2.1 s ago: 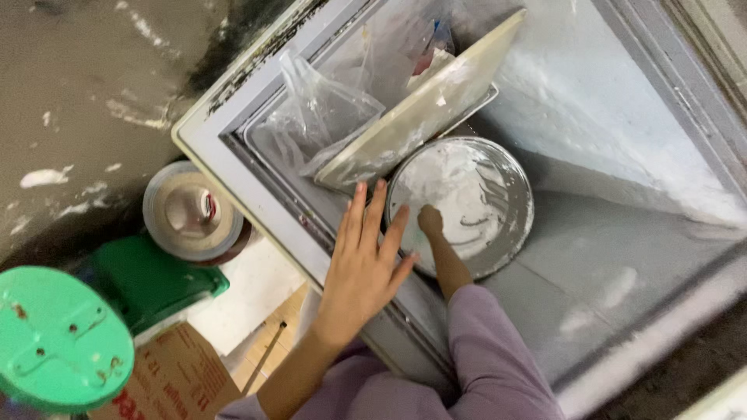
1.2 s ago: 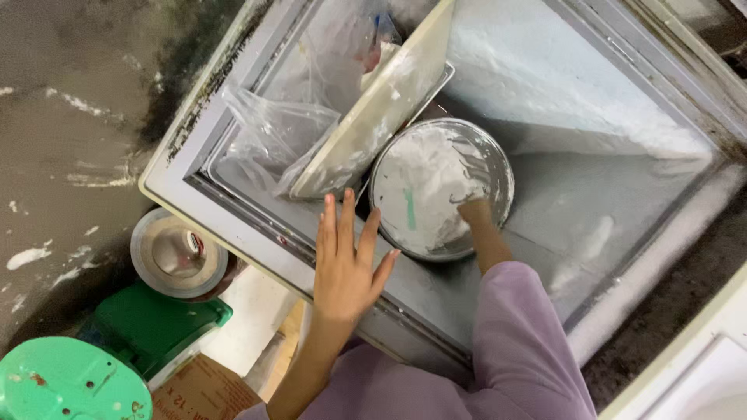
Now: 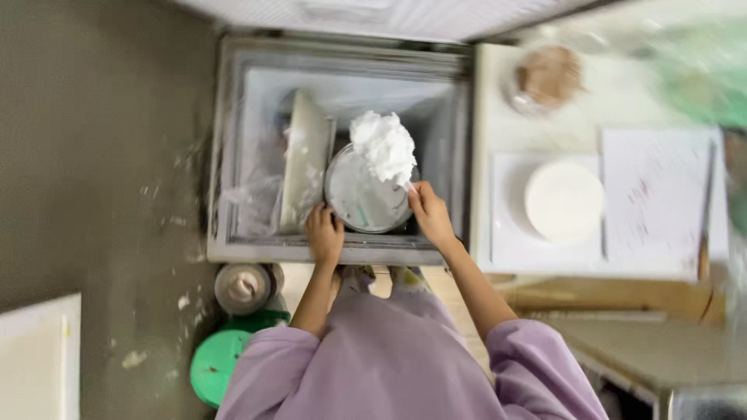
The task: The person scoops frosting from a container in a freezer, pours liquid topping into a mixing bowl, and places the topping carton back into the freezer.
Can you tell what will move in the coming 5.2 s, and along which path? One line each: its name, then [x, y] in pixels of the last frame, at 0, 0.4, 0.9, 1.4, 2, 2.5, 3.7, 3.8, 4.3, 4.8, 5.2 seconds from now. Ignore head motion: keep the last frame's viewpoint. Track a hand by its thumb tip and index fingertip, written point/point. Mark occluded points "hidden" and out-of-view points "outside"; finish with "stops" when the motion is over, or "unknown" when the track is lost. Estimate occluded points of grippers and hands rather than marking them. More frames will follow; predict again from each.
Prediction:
white plastic spatula: [389, 157] outside outside outside outside outside outside outside [564, 255] [445, 129] [423, 101]
left hand: [336, 216]/[330, 207] [358, 221]/[358, 206] [587, 369]/[599, 364] outside outside outside outside/[738, 398] [670, 398]/[670, 379] [451, 294]/[444, 286] [385, 184]/[381, 181] [400, 157]/[394, 143]
right hand: [412, 189]/[413, 188] outside outside outside outside outside outside outside [602, 307]/[594, 307] [477, 134]/[472, 132] [433, 98]/[432, 94]

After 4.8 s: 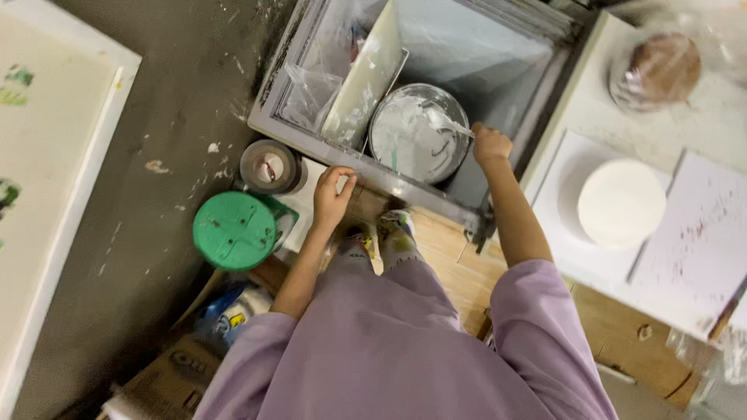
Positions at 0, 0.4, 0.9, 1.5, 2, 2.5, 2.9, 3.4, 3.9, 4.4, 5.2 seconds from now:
white plastic spatula: [446, 124] [433, 86] [419, 94] [441, 119] outside outside outside outside outside outside [538, 255]
left hand: [353, 177]/[350, 173] [367, 152]/[362, 136] [365, 137]/[355, 119] [363, 194]/[354, 180] [436, 315]/[442, 309] outside outside outside outside outside [387, 291]/[377, 272]
right hand: [480, 135]/[475, 132] [443, 86]/[444, 81] [425, 101]/[425, 103] [442, 158]/[440, 148] outside outside outside outside outside outside [581, 278]/[569, 268]

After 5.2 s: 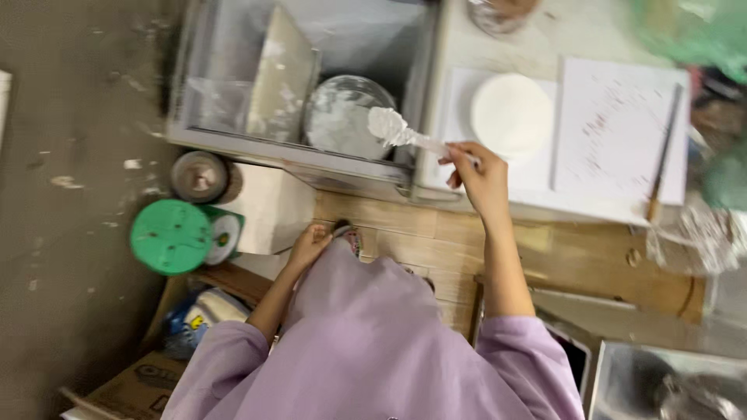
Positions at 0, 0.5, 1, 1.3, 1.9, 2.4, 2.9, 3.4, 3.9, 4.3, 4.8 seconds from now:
white plastic spatula: [409, 135] [371, 60] [351, 41] [351, 41] hidden hidden hidden hidden hidden hidden hidden
cream rectangular tray: [280, 77] [280, 77] [281, 38] [283, 59] [335, 63] [335, 63] hidden hidden hidden hidden hidden
white chest freezer lid: outside outside outside outside outside [332, 0] [329, 55] hidden hidden hidden hidden
left hand: [336, 234]/[327, 222] [304, 118]/[299, 112] [285, 80]/[266, 67] [299, 97]/[276, 103] [402, 66]/[407, 40] unknown
right hand: [457, 150]/[450, 148] [379, 52]/[390, 47] [388, 91]/[391, 88] [410, 127]/[410, 124] [405, 156]/[404, 150] [402, 192]/[403, 182] [445, 257]/[449, 249] outside/[562, 419] outside outside [654, 416]/outside

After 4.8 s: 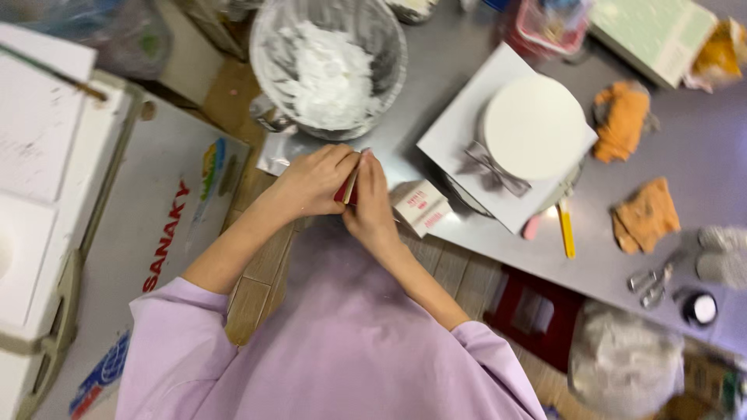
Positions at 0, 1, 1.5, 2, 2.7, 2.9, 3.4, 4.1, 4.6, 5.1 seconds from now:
red and tan topping carton: [351, 183] [304, 181] [301, 172] [298, 168] [295, 171] [304, 171] [289, 169] [288, 172] [297, 169] [294, 169]
left hand: [339, 203]/[358, 156] [292, 197]/[302, 160] [284, 177]/[287, 162] [294, 175]/[293, 154] [294, 169]/[302, 164] [306, 151]/[308, 156] [285, 159]/[289, 154] [282, 168]/[279, 162] [273, 139]/[273, 135] [263, 192]/[266, 163]
right hand: [347, 203]/[367, 153] [314, 205]/[329, 185] [314, 191]/[333, 184] [313, 186]/[331, 157] [300, 183]/[314, 166] [318, 182]/[333, 172] [305, 183]/[330, 157] [298, 167]/[307, 129] [333, 182]/[343, 152] [313, 187]/[320, 169]

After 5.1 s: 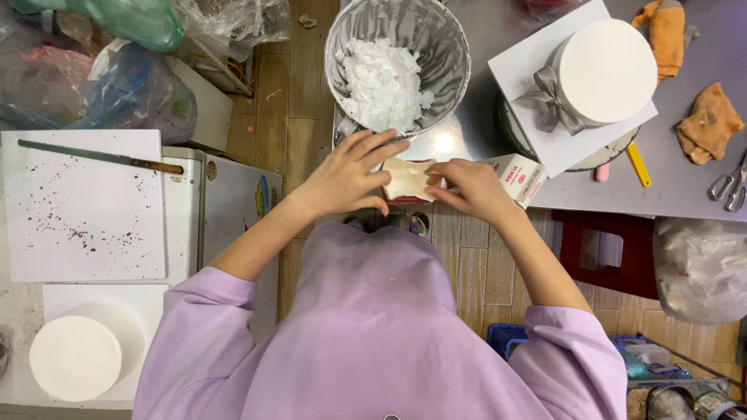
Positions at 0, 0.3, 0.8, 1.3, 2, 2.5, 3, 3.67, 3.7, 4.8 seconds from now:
red and tan topping carton: [409, 182] [411, 188] [413, 191] [409, 186] [434, 187] [411, 186] [471, 185] [524, 91] [523, 91] [408, 19]
left hand: [387, 212]/[381, 184] [385, 219]/[386, 180] [391, 209]/[394, 168] [399, 211]/[388, 159] [438, 206]/[429, 195] [393, 213]/[383, 159] [419, 225]/[415, 160] [367, 155]/[343, 116] [368, 157]/[343, 118] [403, 83]/[384, 34]
right hand: [428, 192]/[429, 174] [432, 219]/[442, 180] [409, 214]/[443, 156] [412, 223]/[455, 149] [411, 199]/[439, 154] [403, 213]/[430, 157] [442, 231]/[469, 189] [566, 131]/[595, 89] [572, 124]/[597, 85] [428, 67]/outside

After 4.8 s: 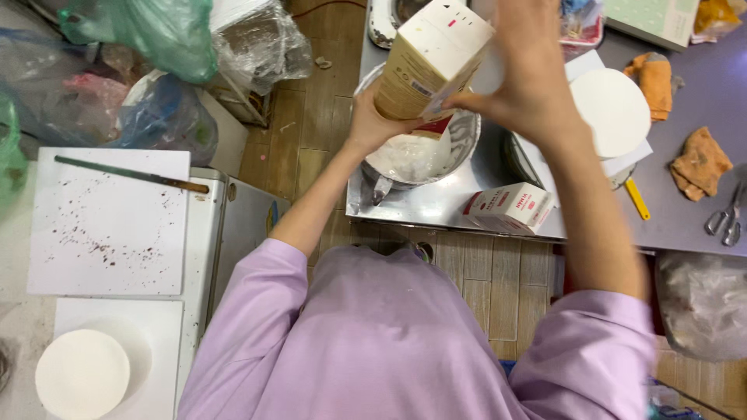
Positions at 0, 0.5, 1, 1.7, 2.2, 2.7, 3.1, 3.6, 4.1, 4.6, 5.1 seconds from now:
red and tan topping carton: [430, 68] [433, 85] [426, 96] [426, 104] [435, 95] [430, 96] [430, 103] [434, 101] [454, 87] [471, 87] [432, 80]
left hand: [423, 121]/[407, 80] [416, 127]/[410, 63] [418, 91]/[420, 69] [429, 116]/[424, 63] [418, 78]/[421, 63] [431, 56]/[447, 37] [443, 61]/[450, 49] [443, 47]/[452, 35] [419, 93]/[413, 55] [419, 107]/[413, 75] [443, 125]/[416, 21]
right hand: [451, 109]/[454, 19] [428, 122]/[480, 24] [437, 97]/[448, 65] [421, 134]/[447, 65] [443, 77]/[454, 60] [437, 78]/[450, 48] [442, 86]/[455, 60] [454, 71]/[465, 32] [499, 76]/[505, 38] [538, 79]/[536, 50] [481, 100]/[485, 40]

